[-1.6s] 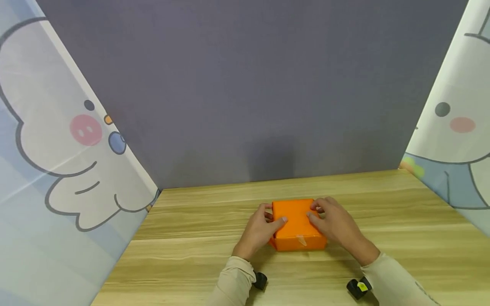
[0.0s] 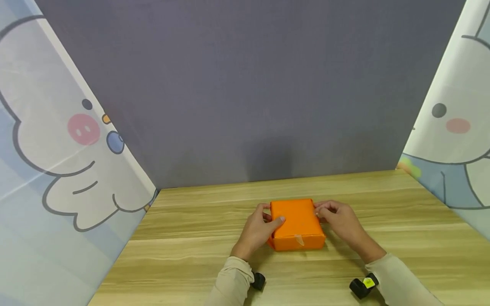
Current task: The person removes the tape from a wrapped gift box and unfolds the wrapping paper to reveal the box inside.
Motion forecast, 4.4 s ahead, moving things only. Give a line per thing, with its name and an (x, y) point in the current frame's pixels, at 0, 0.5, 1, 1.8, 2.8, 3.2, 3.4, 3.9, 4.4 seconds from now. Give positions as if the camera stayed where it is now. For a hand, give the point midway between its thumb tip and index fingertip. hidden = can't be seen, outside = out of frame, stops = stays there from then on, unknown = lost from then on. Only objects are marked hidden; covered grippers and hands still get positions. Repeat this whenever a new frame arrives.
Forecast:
left hand: (278, 216) (279, 215) (278, 216) (273, 211) (268, 214) (274, 211) (275, 213) (274, 216) (276, 218)
right hand: (320, 213) (322, 212) (328, 213) (341, 213) (348, 217) (348, 217) (347, 217) (340, 217) (326, 212)

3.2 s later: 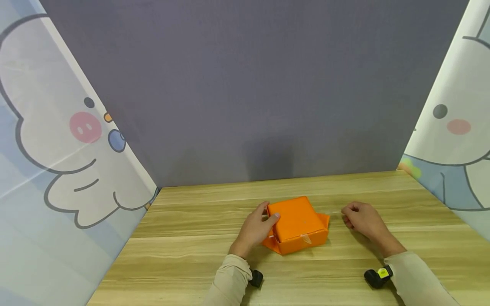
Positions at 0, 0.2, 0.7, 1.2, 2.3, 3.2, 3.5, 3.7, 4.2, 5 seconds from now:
left hand: (274, 210) (275, 212) (274, 216) (276, 217) (284, 234) (285, 246) stops
right hand: (348, 217) (347, 217) (340, 217) (326, 212) (327, 207) (324, 209) (328, 215) (327, 217) (328, 221) (326, 221)

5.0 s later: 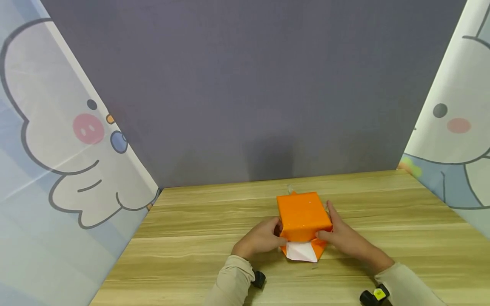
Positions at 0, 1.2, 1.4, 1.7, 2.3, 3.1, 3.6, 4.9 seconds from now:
left hand: (286, 242) (286, 237) (288, 228) (292, 224) (290, 222) (289, 222) (287, 221) (281, 211)

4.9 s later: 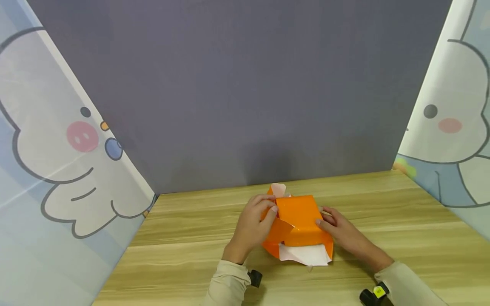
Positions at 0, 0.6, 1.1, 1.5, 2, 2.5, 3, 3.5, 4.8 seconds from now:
orange wrapping paper with white backing: (297, 226) (294, 227) (288, 226) (284, 226) (279, 228) (278, 229) stops
left hand: (278, 214) (260, 212) (244, 212) (235, 220) (226, 240) (225, 240) (239, 248) (265, 239) (277, 241)
right hand: (322, 216) (322, 216) (322, 215) (322, 216) (322, 216) (322, 216) (322, 216) (321, 216) (302, 229)

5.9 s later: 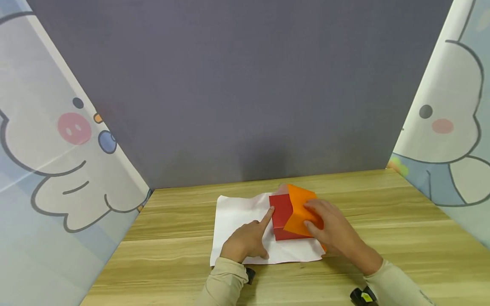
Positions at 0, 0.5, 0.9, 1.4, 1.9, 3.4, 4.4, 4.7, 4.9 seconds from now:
orange wrapping paper with white backing: (271, 227) (271, 227) (272, 227) (274, 229) (275, 228) (296, 242) (299, 242) stops
left hand: (272, 238) (272, 236) (272, 237) (272, 236) (272, 236) (271, 236) (244, 245) (239, 240) (238, 239)
right hand: (307, 218) (311, 211) (316, 209) (323, 205) (327, 207) (352, 230) (357, 228) stops

